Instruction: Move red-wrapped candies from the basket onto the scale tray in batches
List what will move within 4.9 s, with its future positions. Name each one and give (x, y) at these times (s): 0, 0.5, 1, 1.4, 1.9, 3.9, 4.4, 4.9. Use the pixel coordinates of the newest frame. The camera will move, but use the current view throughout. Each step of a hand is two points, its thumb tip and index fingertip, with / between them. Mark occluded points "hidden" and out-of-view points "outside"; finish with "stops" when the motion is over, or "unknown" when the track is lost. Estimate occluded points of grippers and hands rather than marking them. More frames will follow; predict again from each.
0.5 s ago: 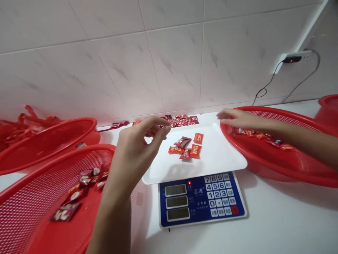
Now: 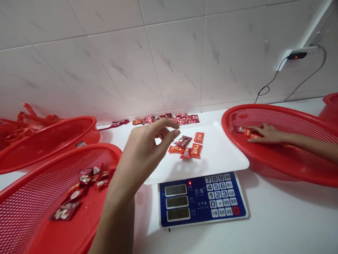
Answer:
handful of mixed red candies: (255, 133) (258, 134) (203, 155) (194, 144) (204, 134) (186, 146) stops
dark red candy with white label: hidden hidden (249, 127) (249, 127) hidden hidden (241, 115) (206, 155)
left hand: (176, 132)/(178, 131) (174, 135)/(177, 134) (199, 131)/(202, 128) (192, 131)/(192, 129) (202, 137)/(203, 136) (179, 134)/(172, 136) (176, 134)/(171, 136) (172, 135)/(167, 137)
right hand: (245, 133)/(245, 127) (249, 132)/(260, 138) (198, 141)/(196, 145) (194, 141)/(184, 137) (198, 126)/(204, 123) unknown

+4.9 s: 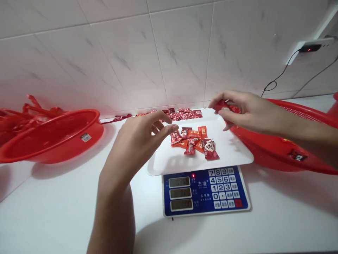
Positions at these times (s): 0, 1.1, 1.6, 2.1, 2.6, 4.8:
handful of mixed red candies: (190, 140) (190, 140) (190, 140) (196, 141) (200, 140) (188, 136)
dark red candy with white label: (210, 149) (210, 149) (210, 149) (210, 149) (207, 139) (228, 146)
left hand: (177, 126)/(172, 128) (181, 129)/(175, 131) (199, 138)/(186, 118) (205, 162)/(193, 119) (215, 164)/(203, 126) (196, 129)/(196, 123)
right hand: (213, 118)/(208, 115) (257, 113)/(237, 108) (297, 151)/(280, 141) (250, 142)/(235, 134) (203, 150)/(195, 135) unknown

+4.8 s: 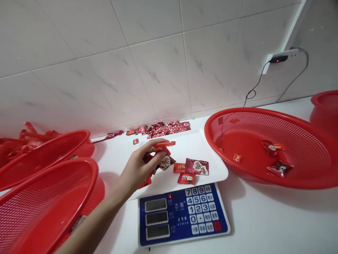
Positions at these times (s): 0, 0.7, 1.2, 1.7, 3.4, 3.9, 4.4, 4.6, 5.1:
dark red candy with white label: (198, 167) (195, 169) (182, 163) (188, 167) hidden hidden hidden hidden hidden
handful of red and gold candies: (273, 148) (273, 148) (273, 148) (270, 150) hidden (243, 143) (224, 147) (225, 149) (178, 152)

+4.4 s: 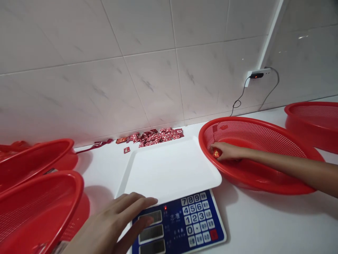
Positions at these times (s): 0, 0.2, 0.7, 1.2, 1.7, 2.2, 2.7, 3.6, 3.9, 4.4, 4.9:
handful of red and gold candies: (217, 152) (218, 154) (173, 161) (167, 159) (173, 155) (175, 150) (170, 158) (167, 163) (148, 172) (150, 168) (177, 147)
red candy with gold lettering: hidden hidden hidden (160, 162) (160, 162) (155, 161) (167, 176) stops
left hand: (151, 217)/(156, 203) (151, 204)/(157, 196) (154, 149)/(158, 146) (153, 155)/(156, 149) (150, 159)/(153, 168) (145, 157)/(148, 164) (165, 157)/(163, 160) (156, 160)/(154, 164) (176, 159)/(180, 142) (174, 161)/(172, 174) (152, 167)/(143, 177)
right hand: (218, 160)/(214, 155) (223, 159)/(219, 155) (175, 164)/(172, 155) (166, 161)/(165, 158) (168, 157)/(169, 154) (169, 146)/(176, 144) (164, 160)/(171, 159) (168, 136)/(170, 150) (170, 137)/(156, 152) (163, 140)/(148, 142) (181, 140)/(170, 128)

